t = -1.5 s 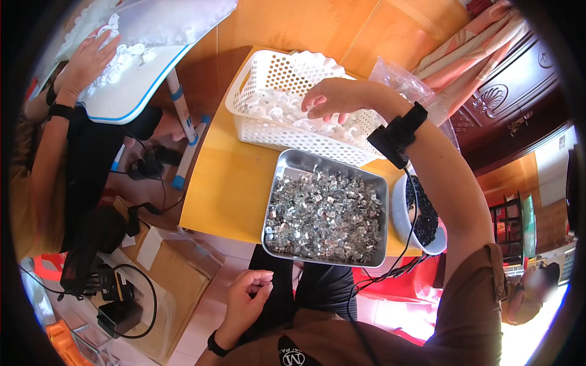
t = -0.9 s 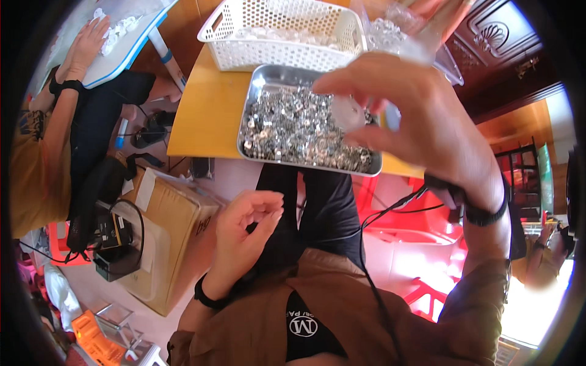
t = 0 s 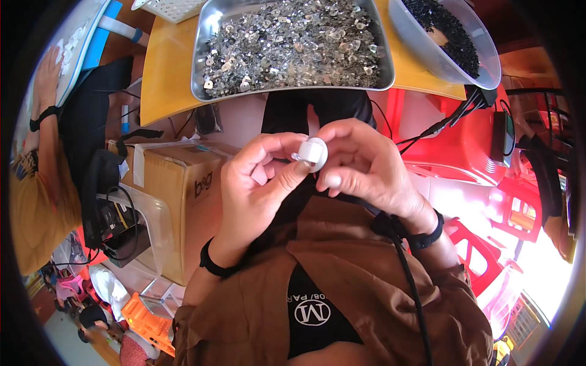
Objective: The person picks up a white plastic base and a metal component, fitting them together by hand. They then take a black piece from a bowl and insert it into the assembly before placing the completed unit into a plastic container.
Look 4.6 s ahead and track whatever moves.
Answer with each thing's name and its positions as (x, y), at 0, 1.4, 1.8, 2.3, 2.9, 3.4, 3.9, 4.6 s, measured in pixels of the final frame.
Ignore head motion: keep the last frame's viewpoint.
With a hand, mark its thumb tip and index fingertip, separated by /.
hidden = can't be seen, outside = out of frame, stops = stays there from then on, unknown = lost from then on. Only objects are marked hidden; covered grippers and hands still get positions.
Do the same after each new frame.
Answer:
white round plastic base: (312, 155) (324, 157) (324, 157) (327, 157) (325, 160) (297, 145) (294, 149) (308, 151)
left hand: (309, 167)/(304, 140) (309, 159)/(320, 136) (313, 165)/(318, 139) (313, 162)/(320, 139) (312, 167)/(323, 146) (285, 152)/(297, 135) (283, 157)/(292, 139) (288, 154)/(306, 139)
right hand: (323, 179)/(317, 135) (319, 175)/(336, 132) (329, 174)/(325, 138) (331, 169)/(331, 134) (329, 176)/(326, 136) (356, 70)/(347, 51) (352, 47)/(351, 43) (338, 140)/(340, 133)

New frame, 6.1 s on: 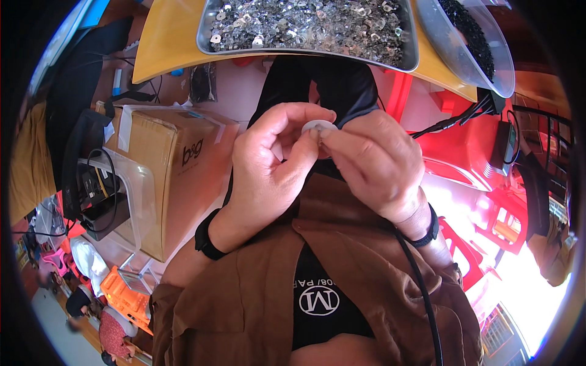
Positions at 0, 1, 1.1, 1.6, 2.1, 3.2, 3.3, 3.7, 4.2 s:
small metal contact clip: (320, 129) (319, 134) (322, 131) (331, 119) hidden hidden hidden hidden hidden
left hand: (317, 128)/(326, 114) (316, 129)/(320, 116) (315, 128)/(320, 113) (318, 134)/(332, 106) (314, 133)/(322, 101) (304, 134)/(310, 106) (303, 137)/(309, 108) (302, 134)/(305, 107) (301, 137)/(304, 111)
right hand: (338, 148)/(332, 131) (324, 140)/(329, 123) (325, 139)/(329, 122) (342, 130)/(344, 110) (332, 143)/(334, 117) (486, 48)/(485, 41) (471, 54)/(470, 46) (463, 48)/(459, 45) (469, 43)/(464, 37)

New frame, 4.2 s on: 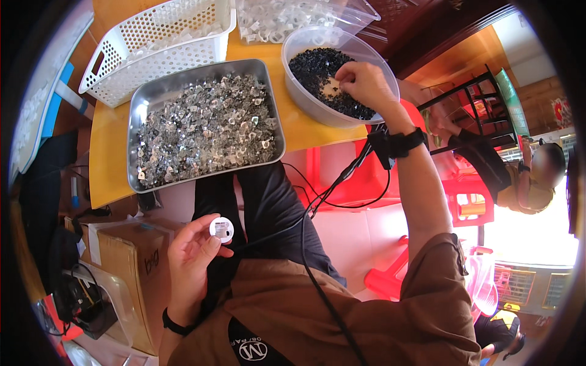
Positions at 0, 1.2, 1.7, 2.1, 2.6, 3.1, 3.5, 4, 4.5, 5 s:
white round plastic base: (222, 230) (251, 237) (246, 240) (246, 240) (241, 231) (237, 223) (242, 225) stops
left hand: (217, 237)/(216, 216) (240, 225)/(251, 216) (242, 229)/(247, 222) (244, 230)/(246, 222) (237, 226)/(234, 219) (243, 237)/(237, 208) (246, 239)/(237, 213) (248, 238)/(238, 214) (247, 237)/(236, 215) (249, 237)/(238, 211)
right hand: (345, 84)/(340, 80) (266, 222)/(267, 225) (256, 225)/(252, 217) (256, 225)/(253, 221) (252, 225)/(251, 218) (264, 214)/(263, 208) (258, 219)/(258, 214) (255, 219)/(253, 216) (259, 214)/(253, 212) (254, 217)/(250, 214)

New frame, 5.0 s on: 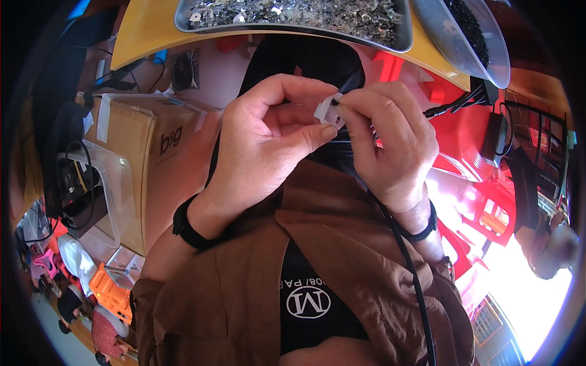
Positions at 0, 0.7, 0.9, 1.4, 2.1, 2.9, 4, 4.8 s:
white round plastic base: (330, 112) (334, 107) (337, 109) (338, 117) (335, 102) (338, 121) (344, 123) (329, 114)
left hand: (333, 132)/(329, 92) (323, 112)/(324, 91) (323, 118)/(323, 99) (319, 124)/(318, 109) (326, 111)/(327, 92) (318, 129)/(311, 100) (330, 131)/(341, 109) (326, 123)/(326, 92)
right hand: (347, 108)/(350, 101) (338, 117)/(351, 93) (336, 119)/(347, 99) (337, 118)/(353, 106) (338, 108)/(344, 87) (346, 126)/(364, 123) (346, 122)/(359, 111) (342, 127)/(357, 121)

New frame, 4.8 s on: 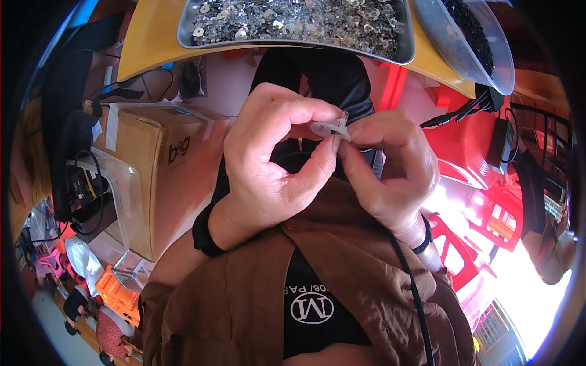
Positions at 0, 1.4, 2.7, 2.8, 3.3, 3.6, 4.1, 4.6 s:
white round plastic base: (331, 130) (310, 142) hidden hidden hidden hidden hidden hidden
white round plastic base: hidden hidden hidden hidden hidden hidden (327, 135) (337, 121)
left hand: (329, 138)/(327, 109) (301, 142)/(296, 135) (300, 150)/(295, 146) (302, 154)/(294, 149) (297, 146)/(279, 142) (293, 153)/(281, 146) (319, 139)/(319, 100) (325, 119)/(331, 98)
right hand: (344, 142)/(359, 137) (325, 148)/(334, 142) unknown

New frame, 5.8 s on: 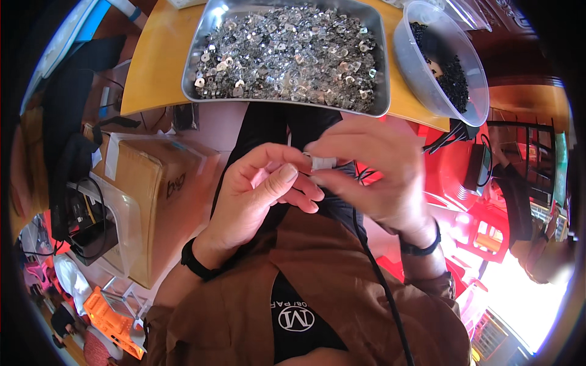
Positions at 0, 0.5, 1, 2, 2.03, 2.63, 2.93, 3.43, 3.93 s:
white round plastic base: (321, 163) (304, 180) (301, 189) (289, 173) (289, 173) (279, 166) (287, 165) (302, 175) (306, 179)
small metal contact clip: hidden hidden hidden hidden hidden hidden (331, 112) (307, 187) (305, 189)
left hand: (288, 165)/(305, 164) (292, 179)/(294, 156) (278, 174)/(303, 166) (270, 171)/(292, 159) (269, 171)/(291, 159) (265, 165)/(278, 150) (278, 184)/(284, 144) (296, 196)/(291, 153) (302, 197)/(297, 157)
right hand: (320, 173)/(321, 153) (298, 189)/(292, 156) (291, 210)/(300, 165) (346, 71)/(345, 64) (343, 73)/(342, 65) (351, 74)/(351, 70) (348, 123)/(350, 115) (318, 188)/(321, 186) (316, 192)/(322, 188)

